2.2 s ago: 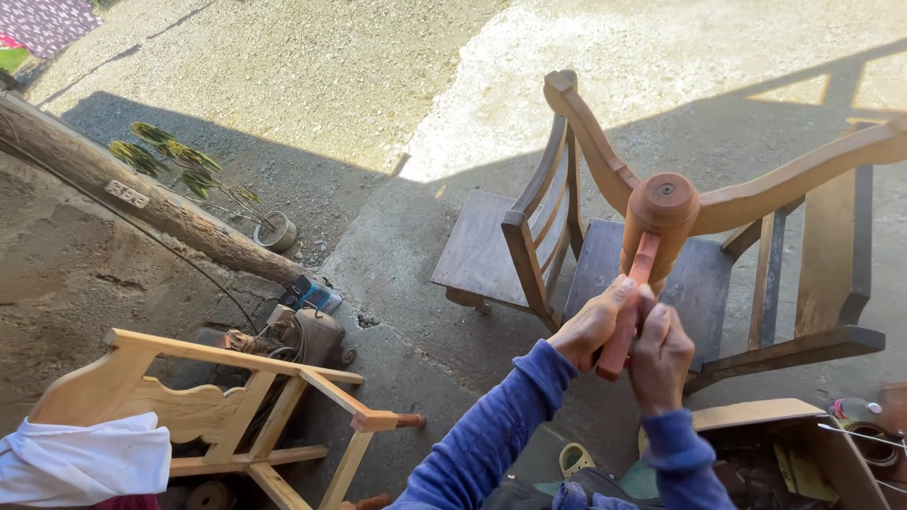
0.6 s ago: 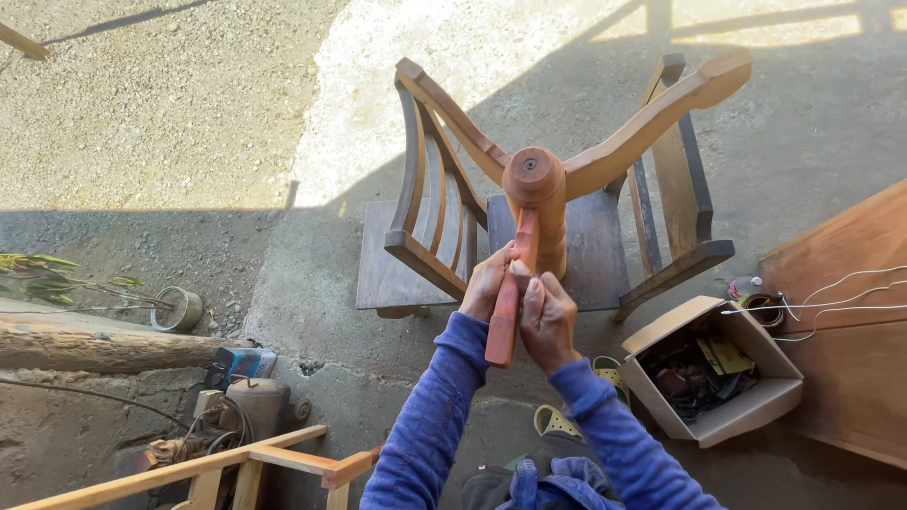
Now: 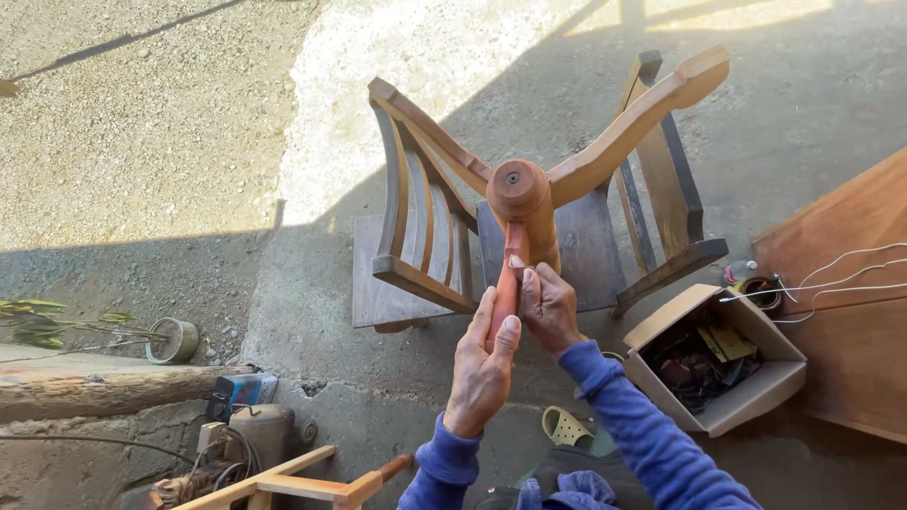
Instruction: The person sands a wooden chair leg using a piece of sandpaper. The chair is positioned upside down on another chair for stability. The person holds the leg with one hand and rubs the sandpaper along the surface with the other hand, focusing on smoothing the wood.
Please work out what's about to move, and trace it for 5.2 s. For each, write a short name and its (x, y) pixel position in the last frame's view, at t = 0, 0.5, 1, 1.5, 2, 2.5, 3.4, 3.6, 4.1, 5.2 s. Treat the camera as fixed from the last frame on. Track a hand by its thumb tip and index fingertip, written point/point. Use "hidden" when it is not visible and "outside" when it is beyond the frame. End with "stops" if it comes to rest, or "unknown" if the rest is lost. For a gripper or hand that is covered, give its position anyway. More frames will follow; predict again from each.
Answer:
piece of sandpaper: (517, 265) (514, 305) (511, 312) (509, 290) (516, 263) (521, 267) (521, 265) (508, 301) (521, 284) (503, 288)
left hand: (516, 322)/(492, 290) (491, 324)/(498, 299) (497, 327)/(506, 301) (497, 321)/(504, 294) (493, 323)/(499, 295) (498, 326)/(502, 301) (499, 327)/(502, 299) (497, 320)/(505, 291) (499, 324)/(501, 296) (492, 322)/(496, 292)
right hand: (529, 274)/(518, 269) (527, 312)/(513, 288) (524, 313)/(511, 311) (528, 286)/(514, 292) (529, 271)/(510, 263) (533, 271)/(513, 266) (536, 273)/(516, 266) (526, 303)/(504, 295) (539, 282)/(518, 273) (522, 271)/(500, 271)

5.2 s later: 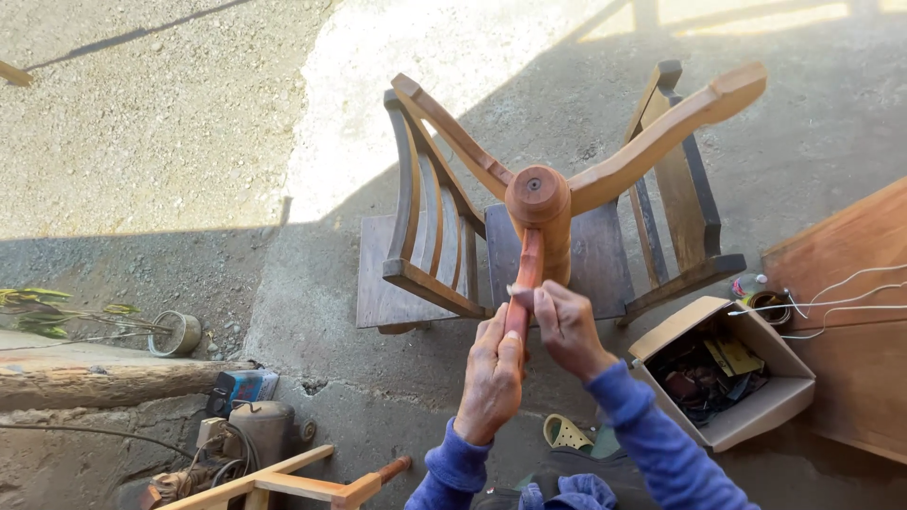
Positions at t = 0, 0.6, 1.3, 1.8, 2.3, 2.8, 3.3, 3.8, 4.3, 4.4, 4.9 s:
three-legged wooden pedestal base: (537, 198) (535, 184) (527, 194) (523, 180) (525, 177) (522, 171) (507, 172) (450, 193) (511, 181) (526, 179) (534, 183)
piece of sandpaper: (520, 296) (526, 275) (516, 293) (515, 278) (517, 254) (505, 267) (562, 256) (562, 341) (396, 222) (428, 215) (525, 256)
left hand: (510, 331)/(513, 300) (508, 321)/(507, 293) (504, 315)/(507, 289) (502, 313)/(501, 285) (502, 312)/(500, 285) (494, 326)/(500, 293) (512, 328)/(510, 290) (497, 355)/(504, 293) (404, 229)/(408, 206) (428, 231)/(432, 209) (518, 285)/(527, 275)
right hand: (540, 280)/(517, 279) (541, 269)/(522, 270) (532, 279)/(515, 279) (530, 270)/(514, 273) (527, 253)/(511, 258) (522, 269)/(503, 274) (571, 247)/(547, 249) (607, 326)/(571, 335) (477, 399)/(531, 307) (488, 398)/(547, 310) (518, 385)/(567, 341)

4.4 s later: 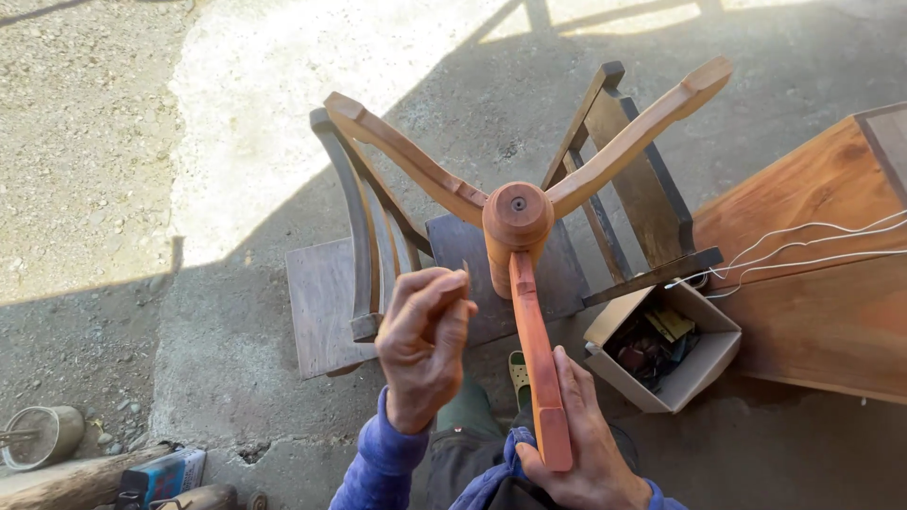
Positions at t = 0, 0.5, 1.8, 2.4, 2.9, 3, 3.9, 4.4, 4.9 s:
three-legged wooden pedestal base: (517, 218) (522, 221) (546, 238) (561, 223) (571, 222) (567, 212) (561, 227) (589, 231) (582, 234)
piece of sandpaper: (459, 283) (537, 301) hidden hidden (510, 339) (511, 337) (487, 363) (553, 330) (570, 352)
left hand: (461, 301)/(464, 277) (536, 331)/(545, 321) (398, 204)/(398, 172) (451, 353)/(458, 293) (526, 414)/(537, 342) (529, 413)/(538, 338) (489, 340)/(514, 354) (546, 342)/(561, 329) (556, 363)/(568, 354)
right hand: (520, 450)/(561, 349) (558, 435)/(589, 377) (763, 402)/(738, 401) (841, 203)/(840, 212) (828, 130)/(847, 150) (761, 160)/(835, 167) (494, 413)/(570, 389) (552, 449)/(598, 397) (528, 432)/(575, 366)

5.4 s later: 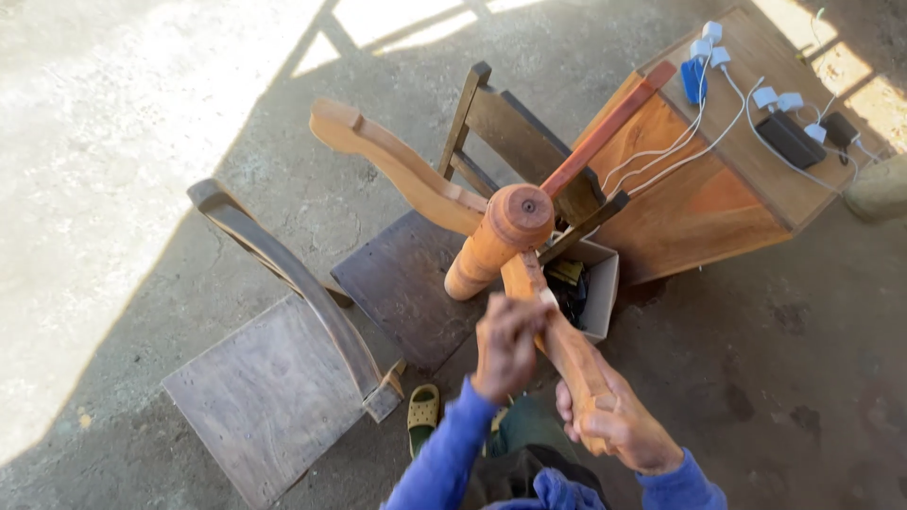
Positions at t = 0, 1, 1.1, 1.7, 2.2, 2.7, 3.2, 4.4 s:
piece of sandpaper: (546, 302) (519, 274) (533, 310) (511, 257) (485, 284) (484, 299) (491, 283) (499, 274)
left hand: (537, 314)/(546, 297) (519, 300)/(526, 286) (525, 317)/(533, 302) (512, 271)/(515, 255) (473, 265)/(493, 259) (494, 284)/(480, 262) (498, 268)/(499, 283) (503, 253)/(499, 246)
right hand: (581, 421)/(557, 339) (563, 421)/(545, 332) (567, 421)/(549, 330) (555, 415)/(540, 332) (554, 403)/(534, 323) (553, 402)/(533, 321) (536, 342)/(513, 318) (533, 320)/(524, 303)

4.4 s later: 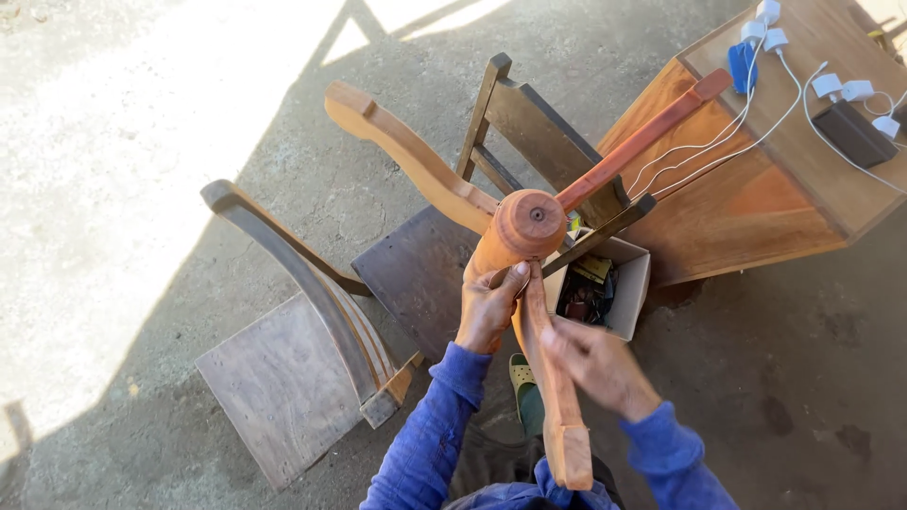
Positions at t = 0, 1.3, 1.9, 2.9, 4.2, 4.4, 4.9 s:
three-legged wooden pedestal base: (529, 227) (515, 220) (514, 214) (511, 218) (514, 216) (513, 217) (524, 212)
piece of sandpaper: (522, 279) (511, 286) (497, 279) (503, 272) (498, 267) (502, 273) (505, 275)
left hand: (526, 257)/(524, 248) (520, 275)/(514, 297) (498, 274)/(498, 293) (505, 267)/(499, 286) (511, 259)/(512, 281) (517, 272)/(517, 293) (520, 266)/(516, 287)
right hand: (556, 330)/(549, 308) (516, 200)/(522, 183) (514, 198)/(522, 181) (510, 199)/(518, 181) (515, 192)/(523, 175) (503, 201)/(505, 184) (512, 222)/(511, 184)

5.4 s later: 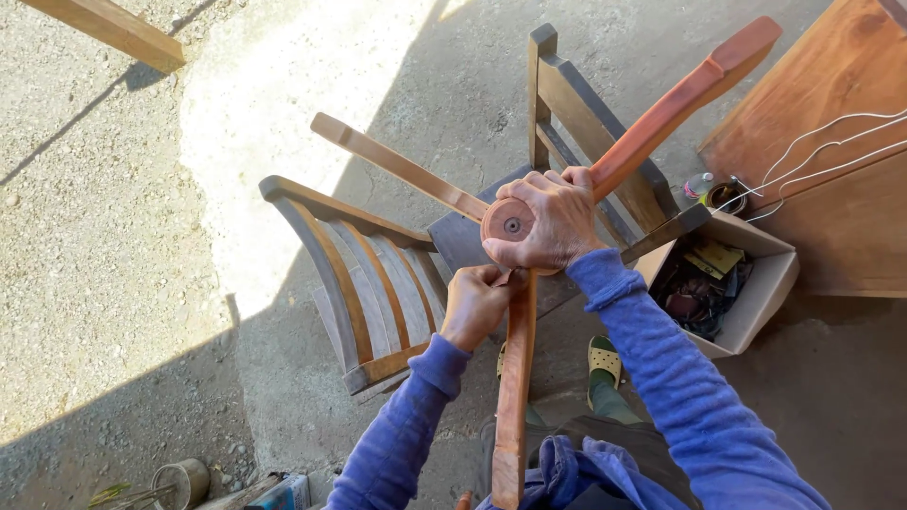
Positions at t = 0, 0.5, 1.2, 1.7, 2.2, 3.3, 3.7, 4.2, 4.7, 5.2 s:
three-legged wooden pedestal base: (510, 229) (509, 232) (504, 231) (493, 231) (488, 231) stops
piece of sandpaper: (506, 279) (511, 297) (495, 303) (478, 357) (485, 356) (492, 330) (494, 324) (488, 314) (490, 280) (486, 311)
left hand: (520, 273)/(514, 288) (524, 290)/(516, 307) (512, 301)/(509, 322) (491, 353)/(487, 381) (496, 357)/(474, 378) (503, 330)/(484, 355) (508, 327)/(484, 340) (501, 300)/(489, 315) (500, 273)/(496, 280) (498, 299)/(481, 320)
right hand: (487, 246)/(502, 200) (489, 249)/(502, 203) (482, 245)/(493, 202) (479, 245)/(487, 200) (474, 245)/(482, 197) (470, 249)/(479, 201) (471, 251)/(478, 202) (472, 248)/(480, 199) (477, 246)/(483, 200) (483, 248)/(506, 191)

